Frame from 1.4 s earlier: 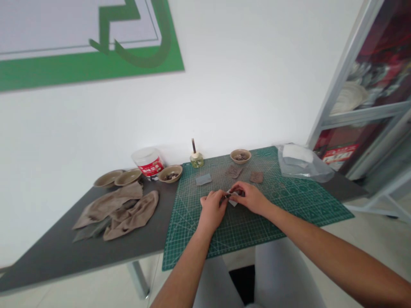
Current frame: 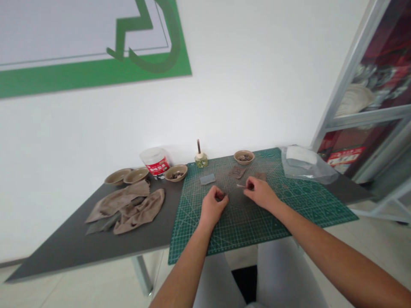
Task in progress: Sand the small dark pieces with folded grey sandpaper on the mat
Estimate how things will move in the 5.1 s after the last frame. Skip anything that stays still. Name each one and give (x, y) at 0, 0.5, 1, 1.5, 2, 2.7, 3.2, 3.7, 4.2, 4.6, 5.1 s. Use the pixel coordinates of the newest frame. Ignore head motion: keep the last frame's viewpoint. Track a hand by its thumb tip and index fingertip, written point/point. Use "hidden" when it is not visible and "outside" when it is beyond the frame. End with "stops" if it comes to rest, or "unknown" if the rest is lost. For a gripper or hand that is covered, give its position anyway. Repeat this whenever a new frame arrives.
folded grey sandpaper: (241, 186) (245, 189) (245, 189) (185, 185) (191, 188) stops
small dark piece: (220, 197) (227, 199) (227, 200) (222, 198) (218, 196) (212, 190) (206, 187) (200, 174) (217, 172) (221, 174) (216, 177)
bunch of brown reed sticks: (198, 146) (198, 146) (198, 146) (198, 146) (198, 146) (196, 146) (195, 145) (221, 141) (236, 161) (239, 166) (237, 160)
left hand: (226, 197)/(223, 198) (231, 203)/(231, 199) (230, 204)/(232, 198) (228, 204)/(234, 197) (223, 198)/(223, 194) (214, 190)/(215, 188) (207, 188)/(206, 186) (202, 176)/(200, 173) (220, 174)/(217, 170) (224, 177)/(221, 173) (220, 182)/(218, 177)
right hand: (246, 190)/(247, 189) (250, 193)/(249, 191) (247, 192)/(248, 192) (186, 190)/(186, 186) (198, 155)/(208, 145) (192, 140)/(195, 143) (193, 140)/(195, 144) (235, 130)/(233, 135) (255, 150)/(252, 154) (256, 153)/(252, 158) (255, 149)/(252, 153)

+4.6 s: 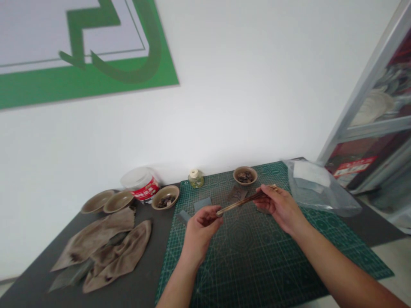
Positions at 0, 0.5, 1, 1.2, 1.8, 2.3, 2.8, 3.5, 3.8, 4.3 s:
small dark piece: (219, 214) (214, 217) (210, 235) (209, 234) (209, 236) (209, 236) (210, 236) (211, 228) (223, 233) (262, 184)
bunch of brown reed sticks: (241, 202) (240, 195) (205, 163) (204, 165) (195, 163) (196, 163) (192, 165) stops
left hand: (223, 220)/(220, 210) (218, 224)/(216, 215) (212, 241)/(211, 232) (211, 240)/(210, 231) (210, 242)/(211, 231) (210, 242)/(211, 232) (211, 243)/(211, 233) (214, 238)/(211, 233) (226, 244)/(225, 237) (231, 245)/(230, 237)
right hand: (264, 187)/(258, 191) (263, 182)/(258, 185) (210, 156)/(211, 158) (207, 158)/(208, 161) (194, 150)/(198, 155) (196, 153)/(199, 158) (187, 160)/(191, 164) (209, 240)/(213, 223) (224, 243)/(225, 236) (259, 188)/(260, 186)

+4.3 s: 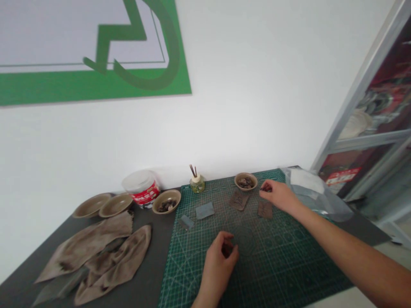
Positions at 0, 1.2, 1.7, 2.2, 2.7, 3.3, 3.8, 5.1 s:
small dark piece: hidden hidden hidden hidden (173, 200) (212, 225) (225, 244) hidden
left hand: (236, 248)/(235, 240) (191, 219)/(193, 217) (169, 207)/(171, 202) (168, 206)/(169, 203) (173, 201)/(172, 199) (212, 232)/(212, 224) (226, 250)/(223, 240) (203, 225)/(196, 213)
right hand: (261, 192)/(261, 191) (244, 182)/(251, 181) (243, 182)/(251, 180) (255, 190)/(259, 193) (267, 207)/(268, 209) (269, 226)/(266, 216) (266, 215)/(268, 200) (233, 211)/(234, 204)

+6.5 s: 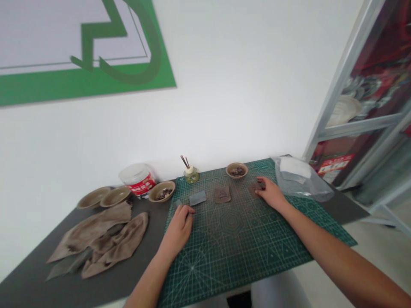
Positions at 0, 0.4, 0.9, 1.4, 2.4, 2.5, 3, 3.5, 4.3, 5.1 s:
small dark piece: hidden (193, 210) (211, 188) (206, 184) (211, 187) (212, 187) stops
worn brown sandpaper piece: (259, 186) (262, 188) (235, 173) (223, 177) (219, 184) (219, 184) (220, 183) (219, 184) stops
left hand: (192, 214)/(196, 215) (194, 216)/(196, 212) (209, 189)/(203, 190) (209, 184)/(206, 185) (214, 190)/(210, 191) (214, 192)/(210, 191) (216, 192)/(213, 186) (215, 192)/(214, 187) stops
right hand: (257, 191)/(257, 179) (265, 187)/(264, 179) (231, 177)/(233, 175) (222, 178)/(221, 177) (217, 188)/(214, 187) (217, 188)/(214, 187) (218, 188)/(215, 186) (217, 189)/(214, 188) (217, 192)/(214, 190) (218, 192)/(215, 190)

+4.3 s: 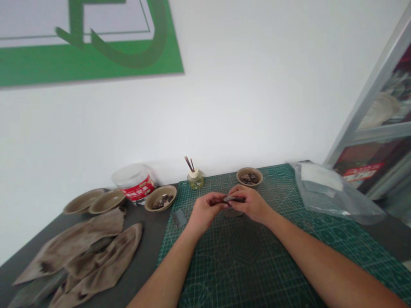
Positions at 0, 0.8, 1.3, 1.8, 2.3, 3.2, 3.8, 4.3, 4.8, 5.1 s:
worn brown sandpaper piece: (233, 198) (234, 198) (234, 194) (226, 200) (225, 196) (226, 194) (225, 195) (228, 194) (230, 192) (233, 191)
left hand: (228, 206)/(227, 199) (229, 206)/(228, 200) (227, 203)/(222, 197) (224, 204)/(223, 201) (224, 201)/(223, 197) (222, 199)/(221, 194) (222, 200)/(221, 194) (226, 201)/(223, 196) (227, 202)/(225, 200) (229, 202)/(228, 199)
right hand: (230, 204)/(225, 200) (231, 204)/(227, 202) (232, 199)/(227, 196) (229, 205)/(221, 195) (233, 200)/(222, 189) (232, 201)/(222, 187) (231, 202)/(220, 186) (228, 201)/(222, 185) (228, 197)/(227, 190) (230, 197)/(229, 194)

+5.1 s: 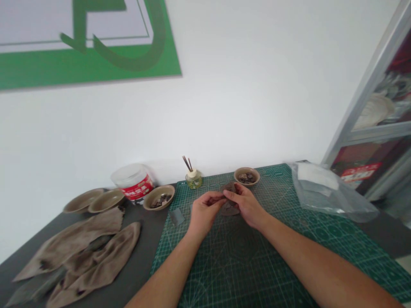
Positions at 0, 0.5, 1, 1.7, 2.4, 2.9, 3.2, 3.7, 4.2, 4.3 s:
right hand: (225, 195)/(225, 192) (230, 190)/(229, 187) (232, 195)/(233, 186) (230, 191)/(233, 188) (226, 197)/(227, 190) (224, 197)/(226, 195) stops

